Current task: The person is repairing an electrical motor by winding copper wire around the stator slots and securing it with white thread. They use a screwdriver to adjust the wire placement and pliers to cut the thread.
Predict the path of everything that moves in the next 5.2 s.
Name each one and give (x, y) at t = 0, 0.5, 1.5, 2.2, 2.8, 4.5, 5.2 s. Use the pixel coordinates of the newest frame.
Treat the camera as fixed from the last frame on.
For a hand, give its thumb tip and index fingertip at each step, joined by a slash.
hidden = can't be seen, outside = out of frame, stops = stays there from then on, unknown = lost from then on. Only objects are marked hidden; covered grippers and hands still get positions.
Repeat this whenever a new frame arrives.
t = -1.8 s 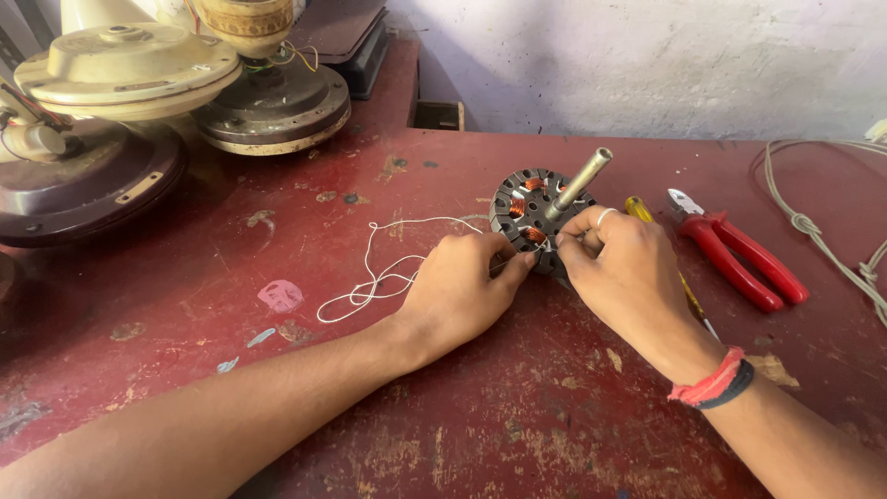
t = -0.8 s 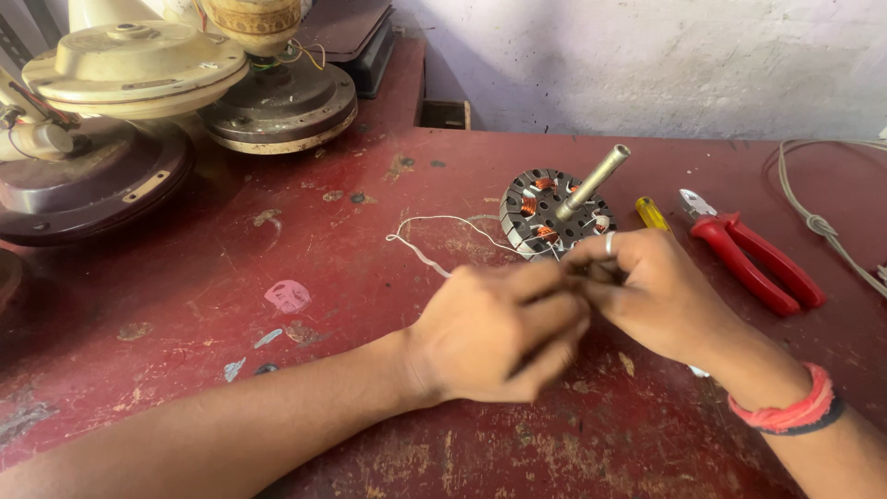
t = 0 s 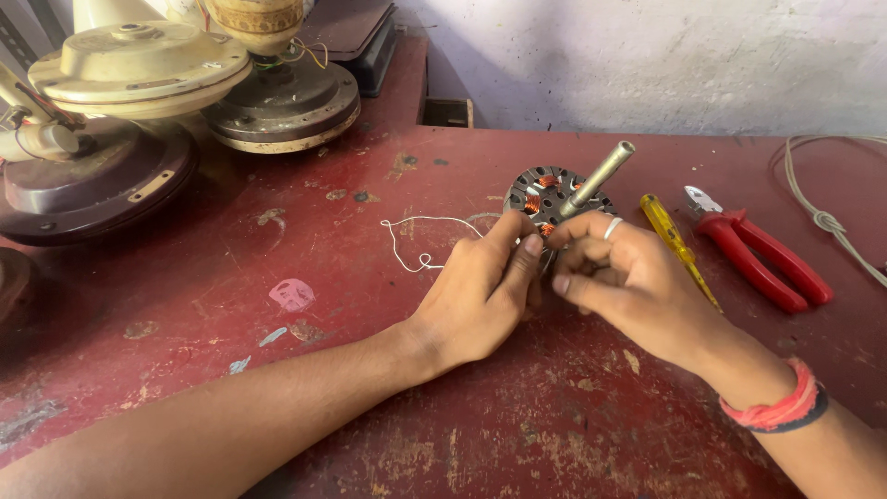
length of white thread: (407, 240) (407, 238) (415, 234) (518, 270) (503, 252) (565, 290) (553, 278)
left hand: (538, 239)/(534, 255) (516, 221)/(522, 238) (500, 235)/(519, 254) (506, 262)/(477, 239) (562, 360)/(582, 345) (542, 319)/(559, 323) (551, 356)/(546, 353)
right hand: (559, 284)/(547, 252) (534, 306)/(546, 286) (538, 297)/(527, 270) outside/(532, 481) (652, 443)/(621, 456) outside (553, 319)/(555, 342)

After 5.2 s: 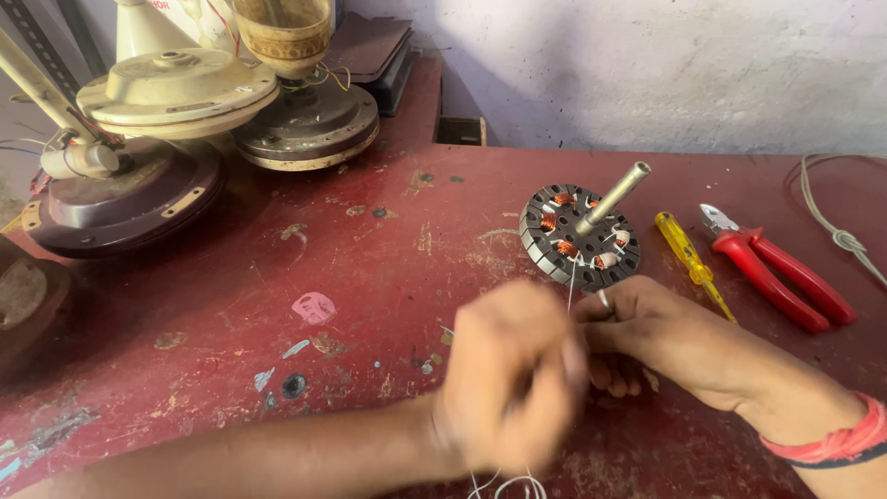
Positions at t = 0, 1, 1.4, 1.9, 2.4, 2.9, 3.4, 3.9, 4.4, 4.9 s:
length of white thread: (570, 294) (459, 444) (458, 445) (460, 448) (459, 446) (460, 447) (460, 445) (457, 447) (456, 440) (454, 434)
left hand: (570, 372)/(564, 369) (518, 305)/(524, 297) (529, 318)/(529, 308) (534, 305)/(537, 300) (528, 325)/(526, 326) (542, 326)/(544, 335) (533, 287)/(525, 292) (526, 302)/(532, 296) (523, 297)/(533, 291) (531, 285)/(554, 283)
right hand: (569, 335)/(571, 358) (597, 277)/(578, 252) (569, 299)/(560, 284) (605, 269)/(585, 257) (583, 269)/(575, 249) (574, 272)/(572, 252) (588, 267)/(570, 245) (587, 263)/(571, 246) (573, 266)/(570, 252) (563, 275)/(571, 249)

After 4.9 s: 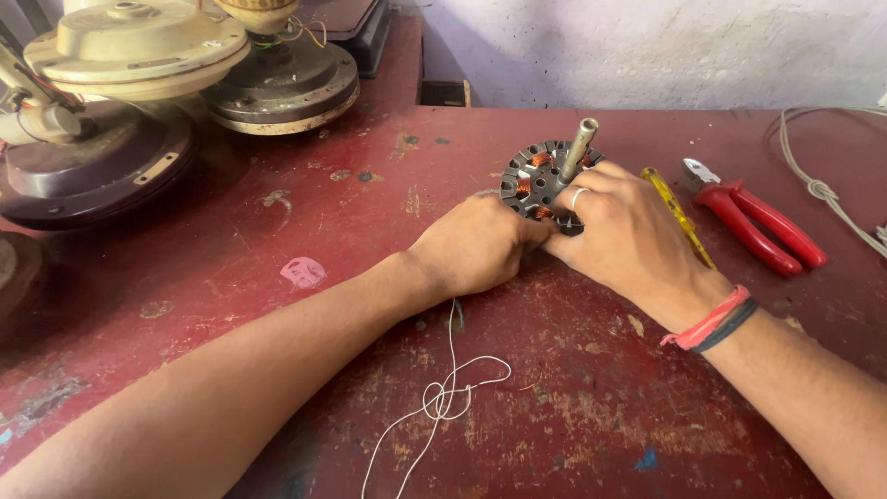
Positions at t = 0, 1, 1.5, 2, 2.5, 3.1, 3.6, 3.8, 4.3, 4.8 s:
length of white thread: (448, 392) (452, 391) (444, 391) (441, 399) (445, 392) (448, 386) (464, 353) (466, 341) stops
left hand: (518, 246)/(541, 244) (516, 242)/(519, 250) (509, 250)/(515, 253) (474, 206)/(479, 208) (494, 215)/(489, 215) (542, 250)/(543, 244) (550, 238)/(540, 257) (534, 213)/(531, 236) (552, 246)/(551, 254) (550, 241)/(544, 260)
right hand: (550, 235)/(558, 209) (552, 230)/(564, 208) (567, 226)/(564, 206) (560, 296)/(547, 282) (554, 426)/(562, 410) (543, 378)/(555, 369) (620, 211)/(612, 201) (614, 198)/(597, 200) (575, 230)/(568, 234) (624, 181)/(619, 181)

